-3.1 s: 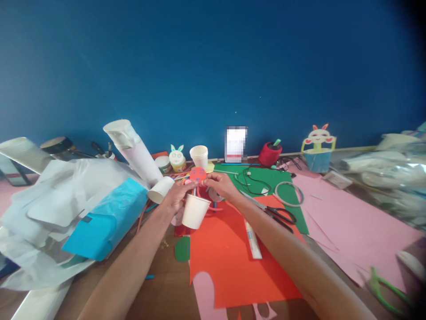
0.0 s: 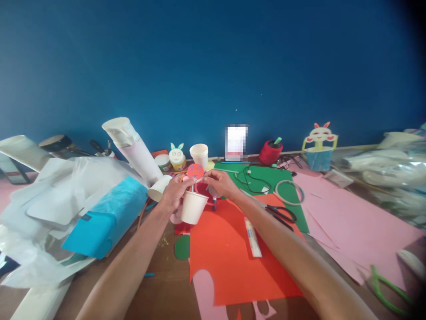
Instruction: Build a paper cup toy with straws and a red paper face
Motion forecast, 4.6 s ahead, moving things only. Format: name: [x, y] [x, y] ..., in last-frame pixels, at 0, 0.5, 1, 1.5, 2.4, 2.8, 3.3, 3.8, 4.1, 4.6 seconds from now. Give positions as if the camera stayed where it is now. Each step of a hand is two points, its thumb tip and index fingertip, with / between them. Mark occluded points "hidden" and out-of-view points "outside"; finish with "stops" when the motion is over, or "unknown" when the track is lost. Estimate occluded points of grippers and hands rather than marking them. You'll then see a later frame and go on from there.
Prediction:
left hand: [196, 180]/[194, 179] [196, 180]/[194, 179] [196, 179]/[195, 178] [193, 177]/[193, 174] stops
right hand: [205, 179]/[204, 181] [205, 179]/[203, 181] [206, 179]/[199, 175] [220, 184]/[223, 192] [208, 181]/[208, 187] [201, 186]/[203, 192] [210, 182]/[214, 190] [232, 182]/[232, 188] [254, 195]/[250, 196] [272, 203]/[268, 201]

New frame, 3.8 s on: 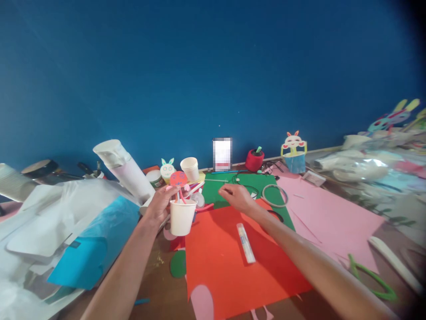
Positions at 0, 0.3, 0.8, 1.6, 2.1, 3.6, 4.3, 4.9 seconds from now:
white paper cup toy with straws and red face: [182, 213] [184, 215] [183, 214] [182, 215] [183, 215] [188, 216] [195, 221] [202, 224]
black-handled scissors: [274, 215] [274, 215] [262, 218] [260, 213] [247, 213] [244, 195] [249, 197] [249, 197]
small roll of clear tape: [198, 200] [198, 201] [198, 201] [197, 201] [197, 201] [202, 198] [211, 200] hidden
left hand: [183, 188]/[184, 186] [184, 188]/[186, 186] [183, 188]/[185, 186] [183, 188]/[185, 187] [182, 189]/[184, 185] [184, 187]/[189, 183] [194, 192]/[197, 188] [203, 196]/[204, 193]
right hand: [222, 192]/[223, 198] [243, 202]/[241, 204] [260, 208]/[257, 206] [271, 219]/[267, 216] [256, 219]/[241, 214] [247, 205]/[245, 193] [238, 215]/[233, 217] [224, 210]/[222, 219]

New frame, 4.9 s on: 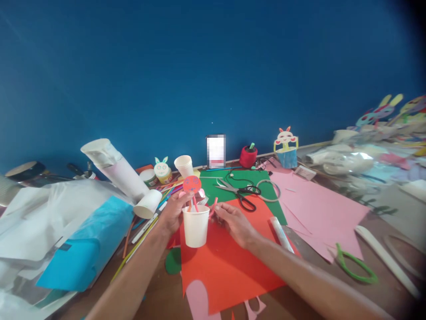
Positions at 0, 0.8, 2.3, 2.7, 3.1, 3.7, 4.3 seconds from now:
right hand: [217, 207]/[215, 215] [205, 206]/[208, 214] [203, 199]/[204, 206] [204, 199]/[205, 205] [205, 199]/[204, 204] [205, 199]/[206, 204] [206, 199]/[207, 202]

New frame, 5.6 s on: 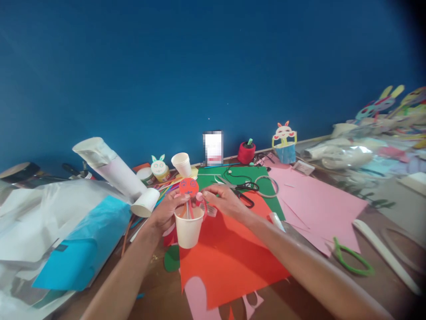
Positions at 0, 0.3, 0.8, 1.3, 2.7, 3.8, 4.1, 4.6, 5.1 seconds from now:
white paper cup toy with straws and red face: [188, 223] [187, 226] [187, 227] [187, 228] [186, 230] [180, 229] [180, 229] [180, 229] [173, 233]
small roll of clear tape: [211, 211] [210, 211] [212, 214] [211, 214] [210, 215] [207, 214] [209, 215] [205, 214] [206, 219]
left hand: [192, 196]/[194, 196] [192, 199]/[194, 197] [193, 199]/[195, 198] [195, 200]/[196, 198] [195, 199]/[199, 199] [189, 199]/[190, 198] [189, 198]/[189, 198] [188, 197]/[190, 199] [184, 198]/[187, 202]
right hand: [206, 191]/[201, 197] [209, 196]/[200, 194] [205, 195]/[203, 202] [201, 201]/[203, 203] [202, 201]/[207, 203] [204, 205]/[204, 207] [205, 203]/[204, 206] [203, 204]/[203, 207] [205, 207]/[204, 208]

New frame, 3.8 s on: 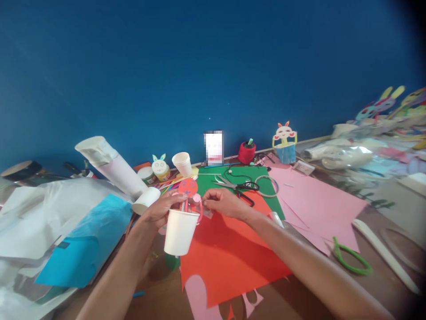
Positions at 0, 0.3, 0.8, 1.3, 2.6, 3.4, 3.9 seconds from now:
right hand: [205, 204]/[205, 206] [205, 202]/[204, 205] [204, 203]/[203, 206] [205, 206]/[204, 207] [204, 197]/[201, 195] [206, 197]/[206, 199] [204, 196]/[205, 203]

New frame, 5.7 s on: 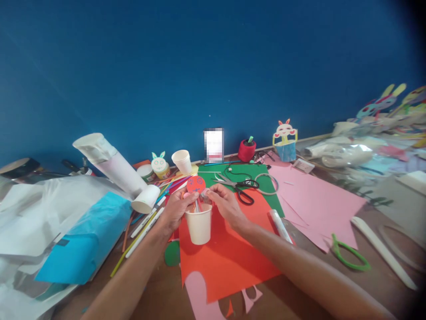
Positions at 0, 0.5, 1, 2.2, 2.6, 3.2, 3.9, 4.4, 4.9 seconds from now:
white paper cup toy with straws and red face: [199, 220] [202, 221] [202, 220] [203, 222] [201, 224] [201, 222] [201, 224] [202, 225] [208, 215]
left hand: [201, 194]/[201, 189] [202, 196]/[203, 190] [201, 196]/[203, 189] [198, 193]/[203, 194] [197, 193]/[198, 200] stops
right hand: [209, 191]/[210, 196] [209, 191]/[210, 195] [208, 191]/[209, 193] [210, 188]/[208, 192] [206, 192]/[209, 195] [207, 191]/[208, 194] [206, 192]/[208, 198] [206, 192]/[208, 198] [215, 183]/[216, 188]

